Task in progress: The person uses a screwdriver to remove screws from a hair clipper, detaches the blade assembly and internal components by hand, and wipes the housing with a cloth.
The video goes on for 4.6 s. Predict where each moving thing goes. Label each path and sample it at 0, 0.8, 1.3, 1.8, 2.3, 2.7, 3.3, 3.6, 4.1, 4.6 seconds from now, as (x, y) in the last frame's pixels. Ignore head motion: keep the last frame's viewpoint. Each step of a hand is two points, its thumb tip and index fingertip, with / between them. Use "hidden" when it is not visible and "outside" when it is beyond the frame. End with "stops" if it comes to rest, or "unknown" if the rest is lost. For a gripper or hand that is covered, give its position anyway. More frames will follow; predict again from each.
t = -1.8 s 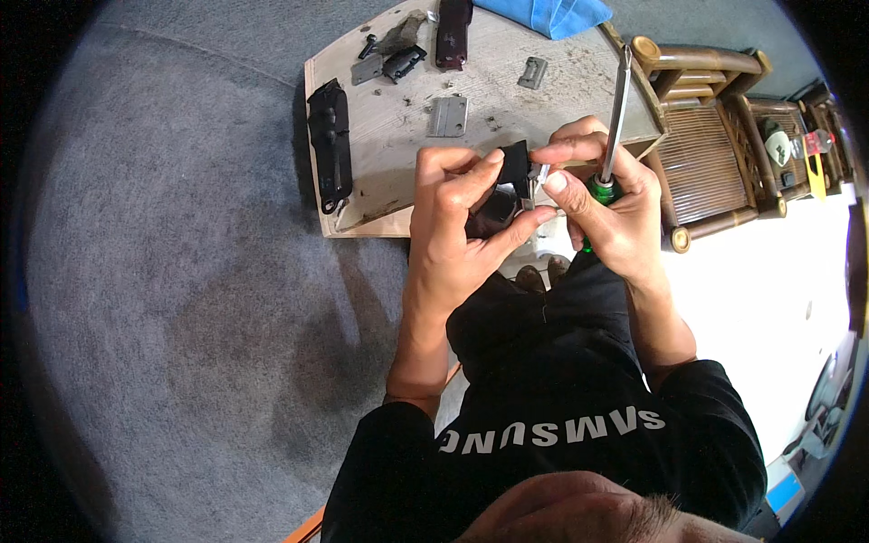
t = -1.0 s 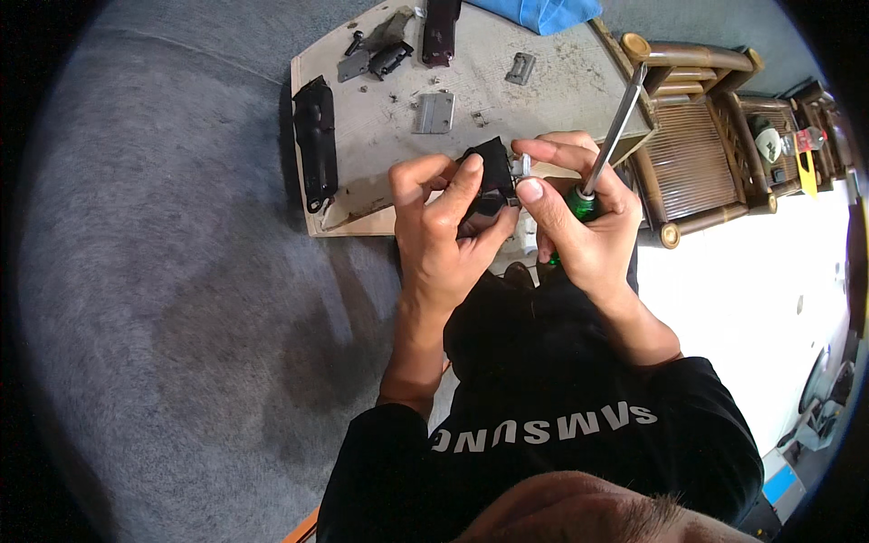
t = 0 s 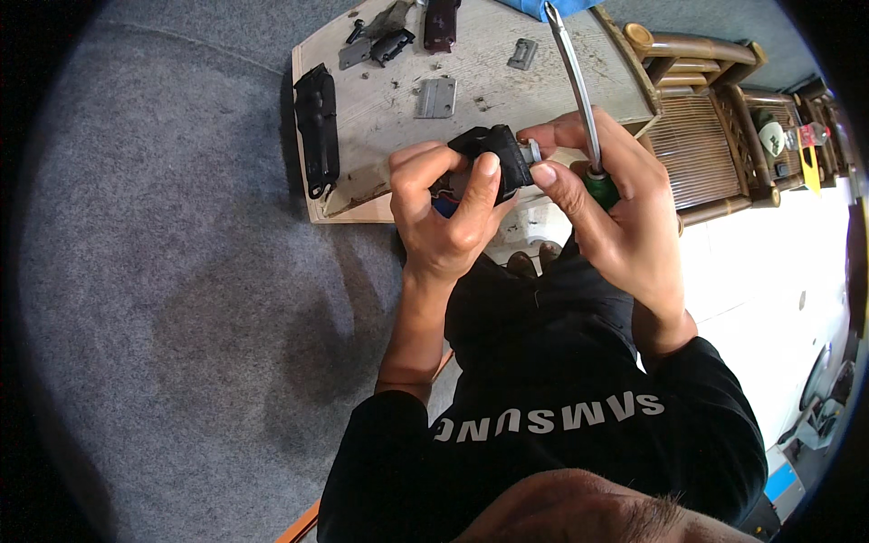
small white plastic clipper part: (530, 152) (512, 148) (522, 149) stops
left hand: (500, 168)/(501, 156) (499, 166)/(471, 156) (492, 167)/(492, 157) (498, 169)/(498, 153) (495, 165)/(493, 156) (494, 163)/(495, 153) (494, 162)/(493, 148) (495, 163)/(492, 152) (503, 169)/(481, 144) (515, 180)/(470, 138)
right hand: (537, 177)/(544, 143) (519, 174)/(527, 136) (533, 172)/(531, 145) (538, 166)/(526, 145) (540, 158)/(525, 145) (540, 155)/(523, 143) (538, 158)/(523, 136) (538, 155)/(525, 136) (533, 165)/(522, 139) (530, 169)/(524, 138)

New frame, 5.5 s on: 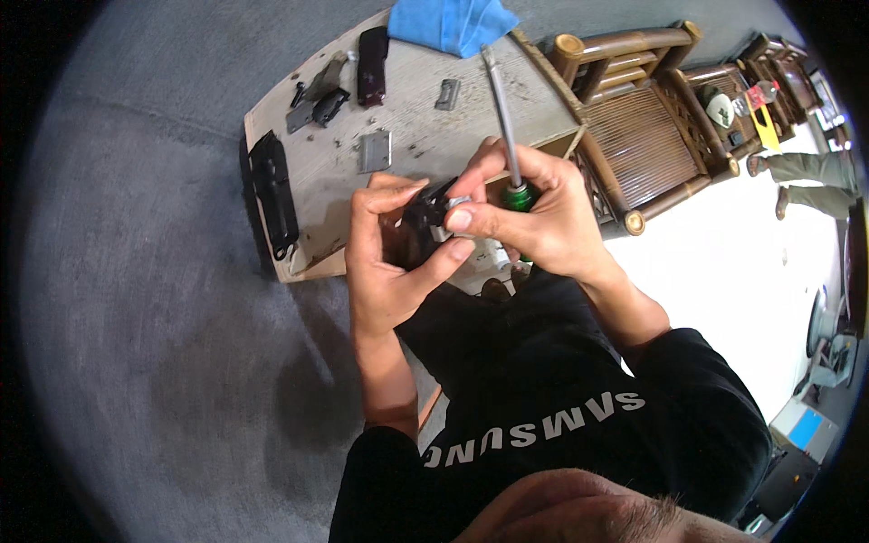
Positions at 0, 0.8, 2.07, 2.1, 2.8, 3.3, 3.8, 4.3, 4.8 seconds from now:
black hair clipper body: (421, 228) (433, 226) (438, 215) (429, 216) (431, 210) (439, 213) (441, 209) (437, 209) (420, 204)
green-handled screwdriver: (512, 159) (528, 160) (516, 149) (506, 153) (529, 147) (533, 147) (530, 141) (533, 144) (535, 170)
small white plastic clipper part: (458, 204) (468, 203) (469, 190) (461, 193) (464, 176) (482, 181) (479, 177) (480, 167) (465, 185)
left hand: (466, 246)/(418, 193) (472, 244)/(438, 186) (476, 227)/(443, 182) (473, 226)/(441, 182) (474, 214)/(439, 175) (480, 221)/(447, 179) (481, 211)/(448, 173) (474, 207)/(449, 173) (461, 208)/(420, 170)
right hand: (453, 226)/(457, 199) (475, 217)/(471, 188) (486, 201)/(480, 178) (484, 204)/(478, 181) (481, 189)/(477, 171) (490, 186)/(485, 174) (484, 187)/(490, 166) (486, 169)/(485, 166) (482, 188)/(483, 166)

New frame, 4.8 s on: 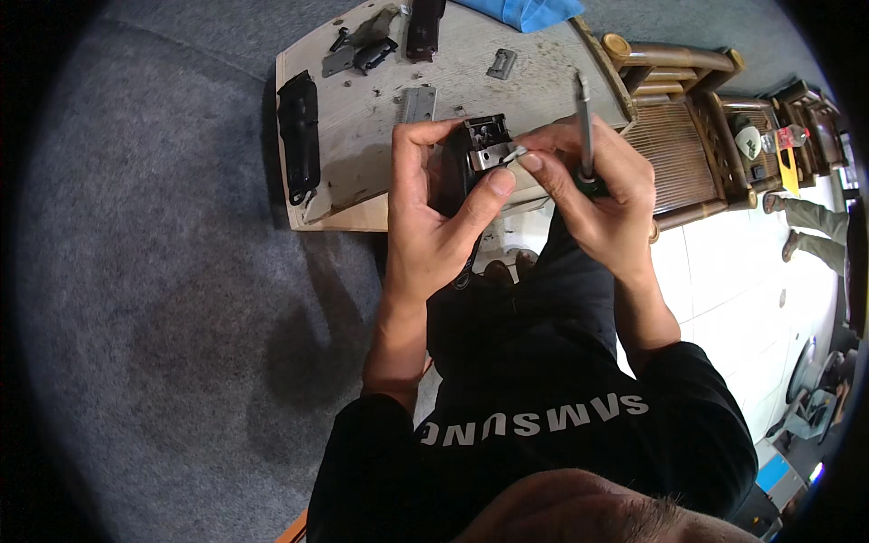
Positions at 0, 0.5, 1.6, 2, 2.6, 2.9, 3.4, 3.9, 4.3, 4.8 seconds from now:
black hair clipper body: (463, 166) (473, 169) (477, 169) (479, 171) (484, 172) (486, 172) stops
green-handled screwdriver: (587, 153) (584, 146) (586, 160) (586, 155) (593, 150) (600, 159) (609, 171) (620, 167) (613, 161) (608, 152)
small white plastic clipper part: (513, 155) (513, 146) (513, 149) (515, 148) (518, 143) (520, 147) (526, 150) (532, 157) (534, 156) (539, 158)
left hand: (506, 177)/(467, 131) (512, 176)/(474, 135) (520, 182)/(474, 129) (516, 180)/(477, 130) (506, 174)/(484, 128) (512, 174)/(478, 132) (525, 179)/(473, 145) (513, 179)/(494, 148) (519, 175)/(504, 145) (530, 181)/(501, 152)
right hand: (530, 161)/(534, 139) (525, 159)/(530, 133) (532, 156)/(534, 137) (524, 163)/(529, 138) (525, 163)/(528, 137) (523, 170)/(536, 135) (529, 175)/(543, 138) (534, 177)/(541, 147) (540, 180)/(537, 142) (541, 181)/(535, 142)

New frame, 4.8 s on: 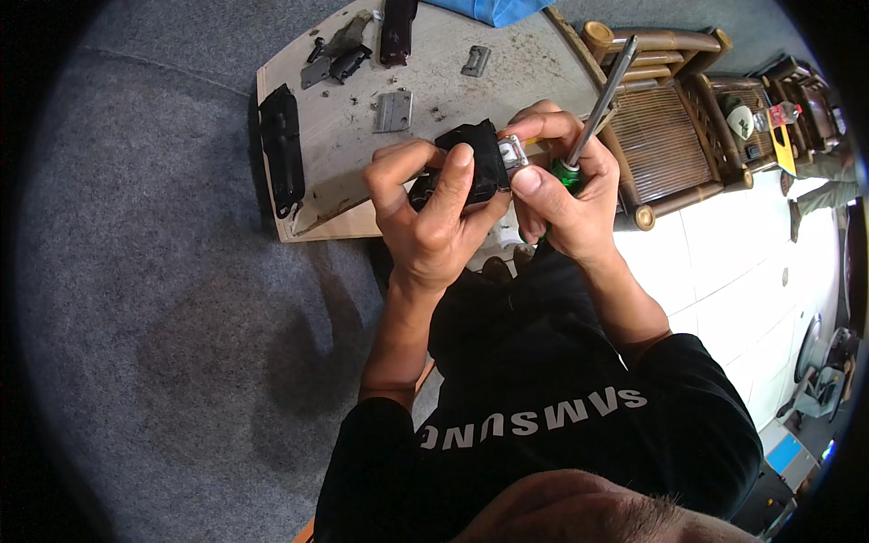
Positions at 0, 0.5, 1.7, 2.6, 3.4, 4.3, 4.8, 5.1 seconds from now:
black hair clipper body: (464, 168) (461, 170) (461, 163) (477, 178) (485, 189) (497, 195) (487, 196) (482, 202)
green-handled screwdriver: (582, 141) (598, 148) (611, 158) (606, 151) (602, 145) (576, 146) (577, 149) (581, 156)
small white plastic clipper part: (512, 153) (521, 157) (525, 151) (526, 183) (534, 183) (551, 200) (528, 196) (520, 201)
left hand: (508, 177)/(469, 151) (501, 183)/(458, 143) (482, 177)/(471, 139) (510, 197)/(458, 147) (516, 203)/(470, 153) (526, 219)/(528, 178) (521, 206)/(472, 158) (543, 243)/(485, 161)
right hand: (514, 177)/(507, 138) (518, 181)/(522, 141) (521, 182)/(537, 137) (529, 198)/(538, 170) (532, 196)/(539, 167) (553, 192)/(541, 184) (538, 190)/(527, 181) (526, 201)/(522, 184)

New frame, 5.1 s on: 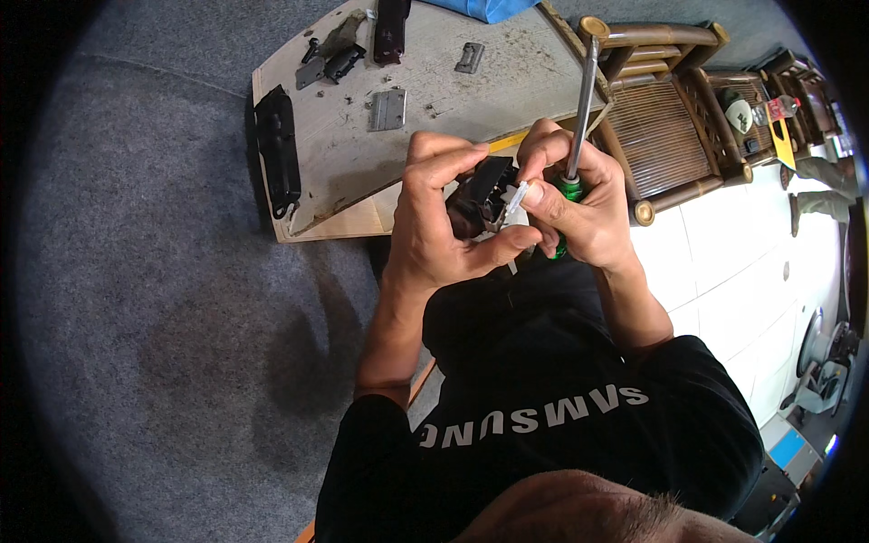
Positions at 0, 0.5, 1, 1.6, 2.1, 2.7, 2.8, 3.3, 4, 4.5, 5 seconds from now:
black hair clipper body: (477, 198) (471, 190) (472, 185) (480, 191) (477, 183) (470, 180) (465, 184) (453, 194) (455, 190) (459, 201) (462, 200)
green-handled screwdriver: (576, 151) (591, 175) (589, 162) (581, 154) (593, 183) (585, 172) (581, 195) (563, 187) (565, 192) (556, 181) (561, 185)
small white plastic clipper part: (515, 197) (505, 182) (508, 177) (512, 186) (506, 192) (505, 187) (501, 192) (485, 200) (487, 195) (493, 196) (490, 188)
left hand: (539, 239)/(478, 157) (506, 192)/(463, 144) (507, 192)/(467, 140) (510, 214)/(485, 139) (495, 208)/(489, 147) (489, 199)/(479, 144) (485, 202)/(480, 148) (458, 208)/(465, 165) (467, 200)/(464, 161) (475, 216)/(456, 159) (495, 210)/(458, 159)
right hand: (521, 196)/(517, 180) (522, 191)/(520, 167) (511, 187)/(514, 157) (526, 181)/(517, 172) (511, 196)/(525, 170) (512, 194)/(516, 172) (505, 196)/(512, 173) (492, 209)/(500, 187) (495, 205)/(499, 182) (508, 193)/(497, 178) (505, 189)/(495, 170)

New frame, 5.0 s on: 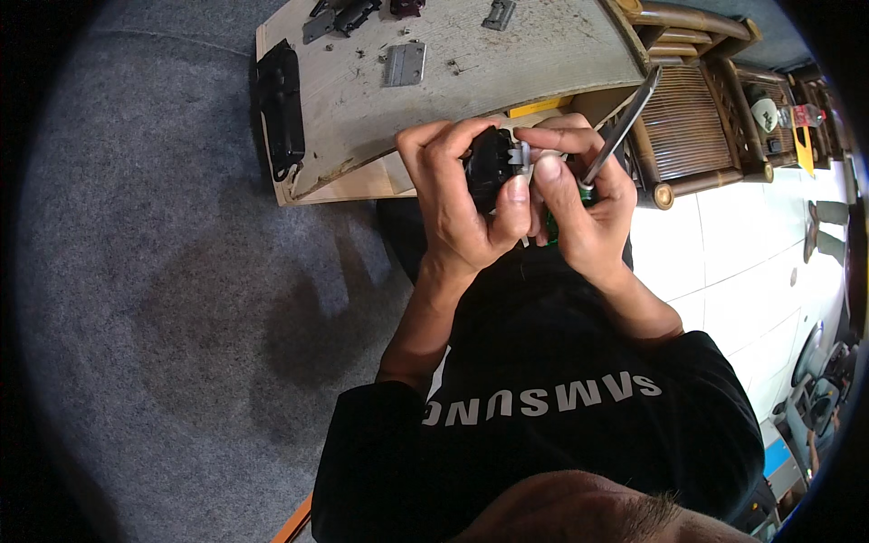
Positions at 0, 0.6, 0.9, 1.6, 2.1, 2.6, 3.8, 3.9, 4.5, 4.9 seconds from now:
black hair clipper body: (487, 167) (486, 168) (486, 170) (487, 193) (483, 190) (479, 182) (489, 184) stops
green-handled screwdriver: (599, 162) (606, 184) (601, 180) (605, 193) (600, 191) (600, 180) (609, 173) (609, 173) (610, 177) (614, 169)
small white plastic clipper part: (520, 156) (523, 161) (524, 161) (526, 190) (523, 183) (519, 177) (528, 174) stops
left hand: (524, 181)/(486, 121) (514, 199)/(475, 125) (524, 202)/(474, 130) (522, 234)/(480, 140) (522, 235)/(475, 136) (523, 225)/(474, 129) (525, 239)/(482, 129) (525, 238)/(483, 129) (531, 221)/(489, 128) (538, 221)/(495, 126)
right hand: (538, 159)/(526, 137) (521, 184)/(531, 142) (520, 185)/(529, 146) (520, 214)/(524, 166) (518, 212)/(521, 169) (521, 200)/(518, 155) (532, 199)/(526, 161) (532, 197)/(528, 157) stops

